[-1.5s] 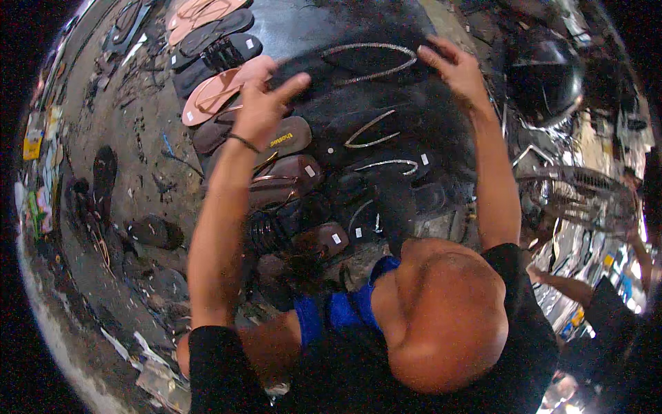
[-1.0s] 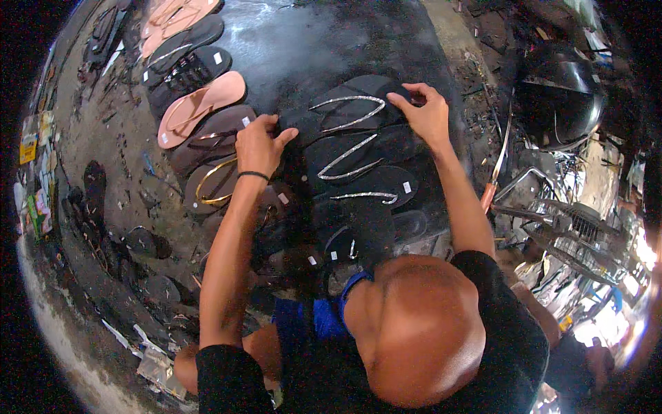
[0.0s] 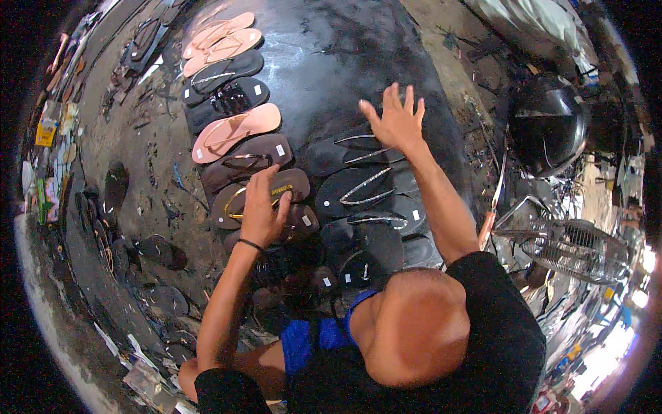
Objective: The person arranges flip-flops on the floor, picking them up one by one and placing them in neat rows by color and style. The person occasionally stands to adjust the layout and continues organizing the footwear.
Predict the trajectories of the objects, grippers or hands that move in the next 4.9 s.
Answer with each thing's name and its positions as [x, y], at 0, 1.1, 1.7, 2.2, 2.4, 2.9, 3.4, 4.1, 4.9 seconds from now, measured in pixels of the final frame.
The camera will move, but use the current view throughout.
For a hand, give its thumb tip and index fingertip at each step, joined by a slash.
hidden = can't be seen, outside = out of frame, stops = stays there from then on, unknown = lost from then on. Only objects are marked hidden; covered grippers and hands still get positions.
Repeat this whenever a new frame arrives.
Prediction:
left hand: [286, 193]/[277, 167] [296, 202]/[290, 175] [312, 202]/[307, 179] [290, 170]/[280, 152] [289, 176]/[279, 159] [296, 176]/[285, 158] [297, 181]/[303, 158] [143, 196]/[142, 193] [247, 304]/[209, 296]
right hand: [362, 106]/[391, 88] [315, 136]/[341, 105] [302, 144]/[326, 108] [371, 68]/[407, 55] [337, 72]/[364, 51] [288, 142]/[300, 108] [389, 117]/[401, 114] [289, 161]/[286, 122] [219, 235]/[218, 233]

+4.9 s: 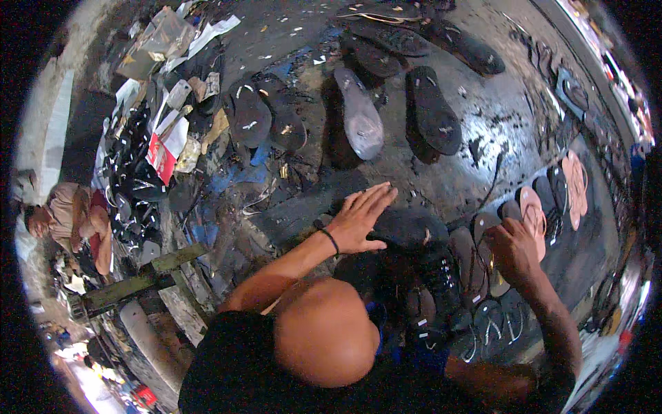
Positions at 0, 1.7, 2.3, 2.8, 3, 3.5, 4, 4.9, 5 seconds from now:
brown flip-flop with copper strap: hidden [589, 269] [525, 293] [566, 282] [573, 251] [522, 137] stops
black flip-flop with rhinestone strap: [433, 110] [433, 110] [433, 110] [433, 109] [433, 109] [432, 108] [534, 173] [542, 170] [513, 140]
left hand: [381, 237]/[391, 190] [577, 218]/[582, 203] [527, 271]/[530, 253] [569, 256]/[567, 246] [570, 224]/[565, 202] [429, 156]/[430, 121] [530, 159]/[536, 144] [411, 169]/[407, 125] [349, 164]/[353, 119]
right hand: [493, 237]/[496, 237] [600, 322]/[607, 305] [525, 318]/[524, 321] [572, 312]/[571, 305] [584, 285]/[586, 275] [516, 180]/[524, 160] [550, 209]/[573, 194] [548, 217]/[559, 203] [512, 196]/[522, 177]

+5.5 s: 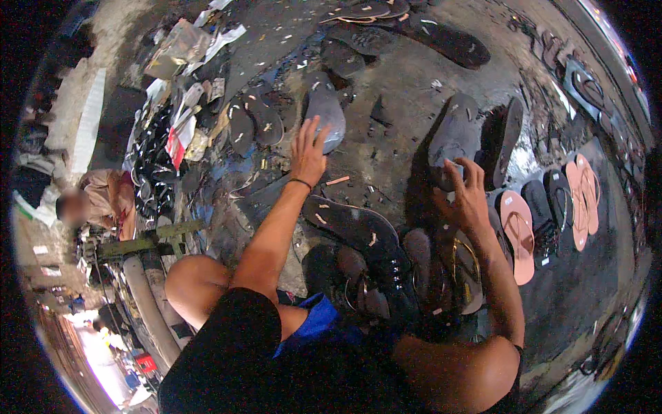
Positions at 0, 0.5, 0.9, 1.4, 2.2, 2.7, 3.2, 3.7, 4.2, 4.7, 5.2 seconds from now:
black flip-flop with rhinestone strap: [324, 112] [523, 218] [511, 339] [520, 328] [512, 328] [564, 332] [547, 330] [535, 329] [548, 374] [544, 318] [455, 328]
left hand: [319, 153]/[327, 126] [477, 136]/[486, 114] [507, 290]/[509, 279] [513, 292]/[517, 277] [505, 290]/[510, 274] [569, 280]/[567, 266] [551, 288]/[549, 279] [531, 288]/[532, 272] [509, 275]/[510, 266] [540, 287]/[536, 267] [435, 179]/[450, 128]
right hand: [443, 192]/[448, 161] [524, 275]/[540, 251] [504, 358]/[509, 351] [513, 353]/[514, 355] [509, 349]/[510, 357] [557, 367]/[558, 356] [545, 358]/[549, 348] [539, 360]/[547, 354] [542, 394]/[552, 392] [547, 349]/[552, 340] [471, 332]/[499, 320]

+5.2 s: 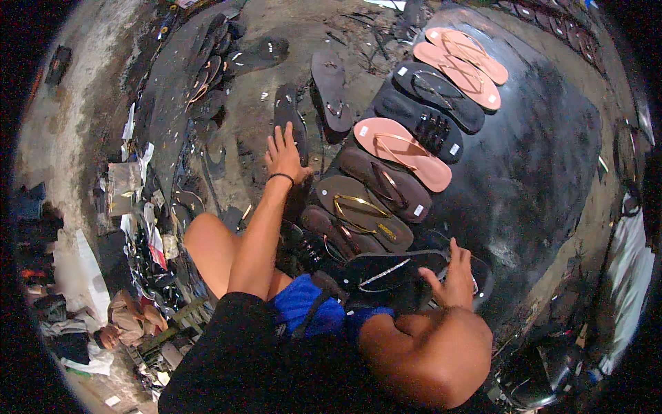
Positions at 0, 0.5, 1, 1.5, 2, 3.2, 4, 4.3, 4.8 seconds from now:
brown flip-flop with copper strap: [331, 91] [331, 91] [331, 91] [331, 91] [326, 83] [471, 229] [475, 236] [478, 236] [480, 234]
black flip-flop with rhinestone strap: [290, 119] [284, 120] [369, 127] [500, 225] [390, 218] [361, 200] stops
black flip-flop with rhinestone strap: [409, 273] [393, 266] stops
left hand: [308, 166]/[286, 124] [302, 159]/[283, 132] [338, 135]/[324, 82] [462, 196]/[461, 177] [326, 98]/[307, 95] [441, 205]/[438, 186] [440, 210]/[453, 203] [453, 222]/[470, 208] [460, 238]/[487, 220]
right hand: [429, 268]/[455, 240] [417, 210]/[428, 186] [423, 139]/[417, 96] [534, 252]/[546, 242] [444, 225]/[455, 202] [505, 249]/[513, 247] [494, 246]/[505, 250] [492, 247]/[504, 250] [532, 269]/[533, 270]

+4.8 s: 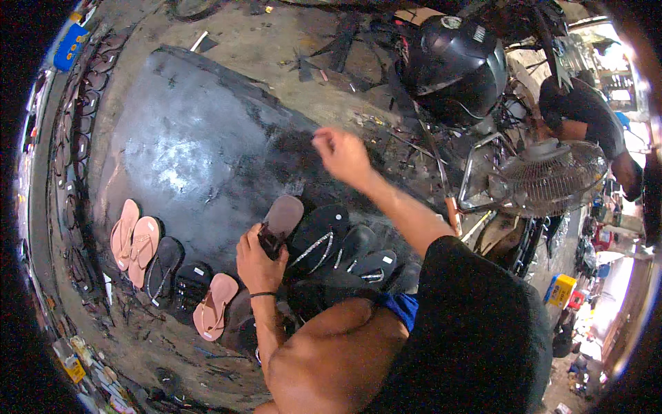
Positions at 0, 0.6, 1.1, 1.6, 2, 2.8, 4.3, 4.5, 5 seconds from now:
brown flip-flop with copper strap: [277, 226] [279, 226] [279, 229] [280, 228] [274, 240] stops
black flip-flop with rhinestone strap: [259, 344] [259, 344] [259, 344] [259, 344] [259, 344] [259, 344] [233, 217] [241, 214] [247, 212]
left hand: [283, 249]/[260, 225] [287, 246]/[264, 224] [284, 247]/[263, 223] [285, 244]/[260, 218] [279, 311]/[257, 303] [294, 354]/[279, 339] [217, 254]/[209, 254] [228, 254]/[214, 255] [223, 251]/[208, 252]
right hand: [317, 141]/[322, 135] [319, 86]/[318, 83] [315, 192]/[314, 188] [312, 192]/[312, 186] [316, 224]/[314, 209] [295, 264]/[283, 253] [258, 170]/[254, 149] [266, 169]/[266, 151] [273, 170]/[277, 152]

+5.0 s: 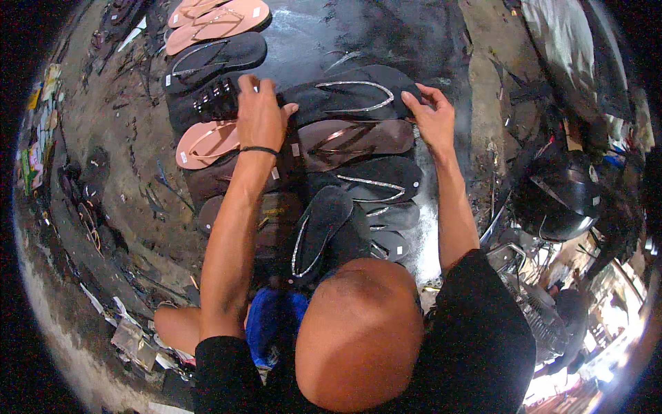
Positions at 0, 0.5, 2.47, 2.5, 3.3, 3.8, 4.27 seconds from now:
black flip-flop with rhinestone strap: [350, 97] [338, 103] stops
black flip-flop with copper strap ends: [196, 295] [196, 295] [196, 295] [196, 295] [159, 180] [168, 164] [168, 164]
left hand: [286, 102]/[271, 90] [287, 151]/[281, 138] [230, 96]/[230, 86] [205, 121]/[204, 109] [64, 292]/[58, 283] [206, 324]/[184, 334] [197, 332]/[189, 335]
right hand: [403, 94]/[414, 86] [397, 124]/[416, 106] [388, 44]/[405, 32] [361, 64]/[375, 48] [155, 143]/[154, 127] [162, 219]/[153, 218] [182, 307]/[173, 312]

